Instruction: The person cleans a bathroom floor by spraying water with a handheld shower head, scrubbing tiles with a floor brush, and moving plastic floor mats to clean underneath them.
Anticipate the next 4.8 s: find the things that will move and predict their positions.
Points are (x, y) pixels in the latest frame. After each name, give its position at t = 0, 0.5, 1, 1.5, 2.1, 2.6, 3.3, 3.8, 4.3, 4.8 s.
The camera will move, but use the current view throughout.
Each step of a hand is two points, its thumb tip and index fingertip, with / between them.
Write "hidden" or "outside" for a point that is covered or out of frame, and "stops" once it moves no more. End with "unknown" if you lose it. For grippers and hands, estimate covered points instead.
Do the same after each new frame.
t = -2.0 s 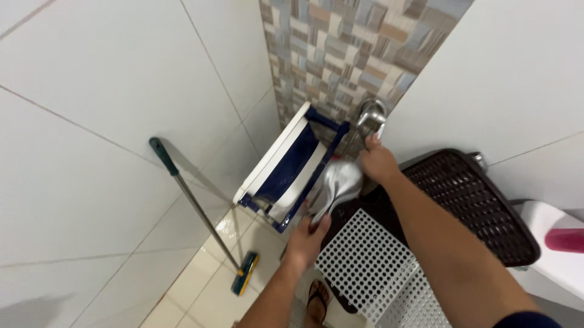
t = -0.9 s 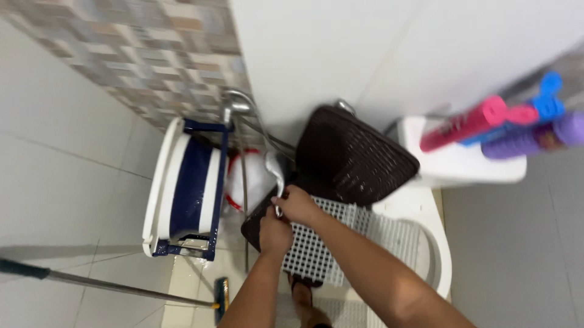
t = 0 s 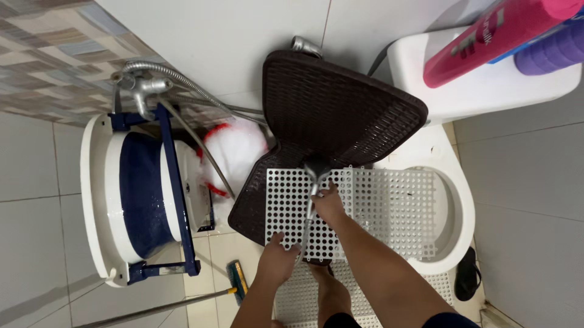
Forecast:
chrome handheld shower head: (315, 182) (322, 178) (337, 157) stops
long-handled green and yellow floor brush: (160, 308) (160, 308) (140, 298) (186, 270) outside outside outside outside outside outside
left hand: (297, 246)/(281, 236) (284, 238)/(266, 231) (142, 285)/(118, 281) outside outside outside outside outside outside outside
right hand: (313, 196)/(333, 181) (299, 210)/(313, 191) (128, 254)/(132, 241) (110, 236)/(120, 218) outside outside outside outside outside outside

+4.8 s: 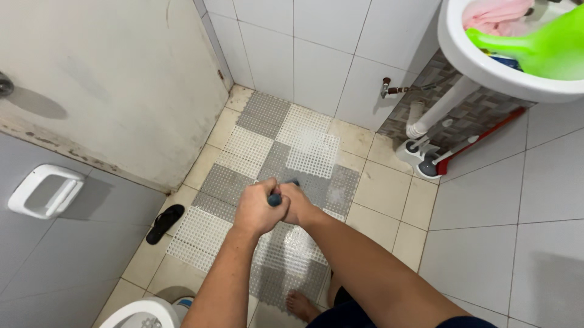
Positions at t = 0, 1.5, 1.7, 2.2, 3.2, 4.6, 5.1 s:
long-handled green and yellow floor brush: (281, 193) (268, 85) (272, 79) (305, 58) (342, 96) outside outside
white and gray perforated floor mat strip: (305, 192) (278, 112) (279, 105) (307, 151) (328, 193) (327, 248) (327, 248)
left hand: (286, 198)/(275, 196) (271, 62)/(269, 64) (279, 54)/(274, 56) (317, 45)/(310, 42) (360, 87)/(360, 87) outside outside
right hand: (268, 207)/(272, 203) (256, 75)/(261, 63) (258, 70)/(264, 58) (299, 61)/(309, 55) (348, 96)/(368, 91) outside outside

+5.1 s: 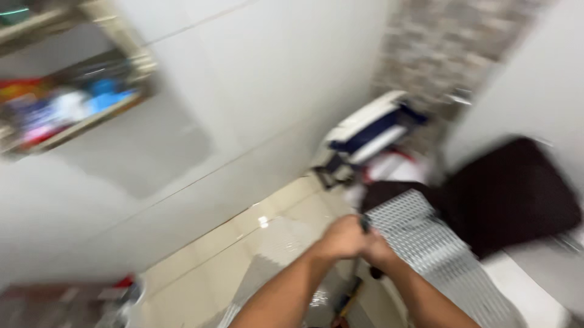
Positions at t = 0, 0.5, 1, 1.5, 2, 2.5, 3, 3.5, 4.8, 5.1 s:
long-handled green and yellow floor brush: (356, 266) (287, 260) (96, 301) outside (110, 296) (328, 268) (447, 314) (453, 300) (433, 265) (456, 268)
bright green water dipper: outside outside outside outside outside (293, 214) (463, 229) (490, 223) (482, 212) (501, 205)
left hand: (376, 237)/(364, 235) (258, 246)/(242, 224) outside outside outside (289, 260)/(279, 260) (431, 271)/(410, 265) (448, 252)/(424, 243) (444, 237)/(426, 234) (462, 234)/(447, 227)
right hand: (346, 238)/(346, 233) (264, 238)/(272, 247) (13, 295)/(44, 292) outside (56, 265)/(86, 270) (324, 206)/(330, 227) (450, 238)/(435, 247) (457, 237)/(447, 255) (452, 226)/(437, 242) (481, 226)/(464, 246)

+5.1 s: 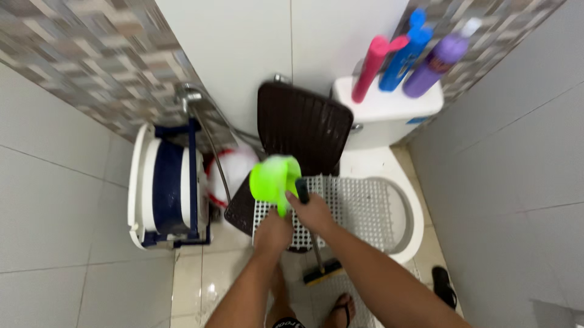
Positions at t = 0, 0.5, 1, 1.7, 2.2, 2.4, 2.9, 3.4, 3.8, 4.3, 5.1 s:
long-handled green and yellow floor brush: (314, 239) (309, 215) (313, 218) (322, 208) (322, 226) (320, 254) outside outside outside outside outside
bright green water dipper: (274, 180) (250, 162) (212, 203) (242, 163) (248, 161) (238, 186) outside outside outside outside outside
left hand: (288, 215)/(279, 216) (263, 187)/(256, 188) (235, 209)/(231, 215) (245, 180)/(250, 185) (239, 198)/(244, 201) (233, 228)/(242, 230) outside outside outside outside outside
right hand: (287, 195)/(300, 215) (287, 200)/(294, 212) (296, 220)/(301, 220) (298, 203)/(303, 210) (302, 222)/(313, 233) (294, 233)/(306, 243) outside outside outside outside outside

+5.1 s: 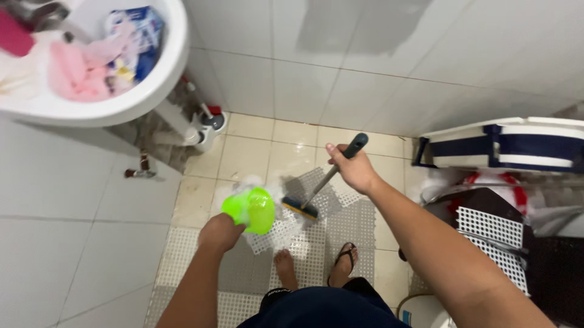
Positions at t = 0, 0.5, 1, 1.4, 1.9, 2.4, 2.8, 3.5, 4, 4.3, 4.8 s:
long-handled green and yellow floor brush: (326, 179) (422, 150) (435, 141) (423, 143) (364, 165) (315, 199) (359, 163) (451, 130) (341, 131) (279, 136) (307, 146)
bright green water dipper: (250, 210) (330, 141) (364, 106) (364, 91) (303, 163) (221, 239) (303, 185) (388, 86) (213, 5) (149, 1) (116, 55)
left hand: (245, 227)/(231, 228) (338, 158)/(322, 162) (380, 130)/(368, 130) (381, 123)/(365, 117) (314, 193)/(299, 188) (241, 269)/(232, 267) (314, 216)/(308, 215) (382, 135)/(377, 125) (254, 73)/(235, 75) (159, 77)/(143, 82) (215, 69)/(182, 59)
right hand: (329, 146)/(330, 159) (434, 126)/(430, 144) (447, 114)/(442, 130) (428, 117)/(425, 133) (354, 140)/(358, 153) (287, 178)/(302, 189) (358, 131)/(360, 145) (475, 91)/(465, 108) (318, 95)/(322, 106) (248, 103)/(264, 117) (283, 129)/(289, 134)

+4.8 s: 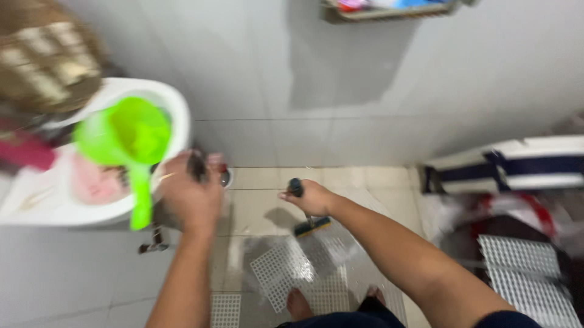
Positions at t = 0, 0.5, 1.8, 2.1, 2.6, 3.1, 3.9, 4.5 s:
long-handled green and yellow floor brush: (306, 210) (371, 215) (345, 208) (354, 202) (338, 224) (335, 222) (341, 214) (343, 216)
left hand: (216, 160)/(188, 155) (340, 233)/(334, 230) (311, 238)/(309, 235) (330, 216)/(334, 204) (294, 271)/(302, 248) (283, 279)/(287, 261) (301, 264)/(303, 244) (305, 267)/(306, 245)
right hand: (282, 197)/(289, 198) (333, 235)/(330, 229) (313, 245)/(312, 234) (325, 214)/(328, 204) (299, 253)/(302, 254) (292, 268)/(294, 264) (307, 258)/(310, 251) (308, 260)/(310, 252)

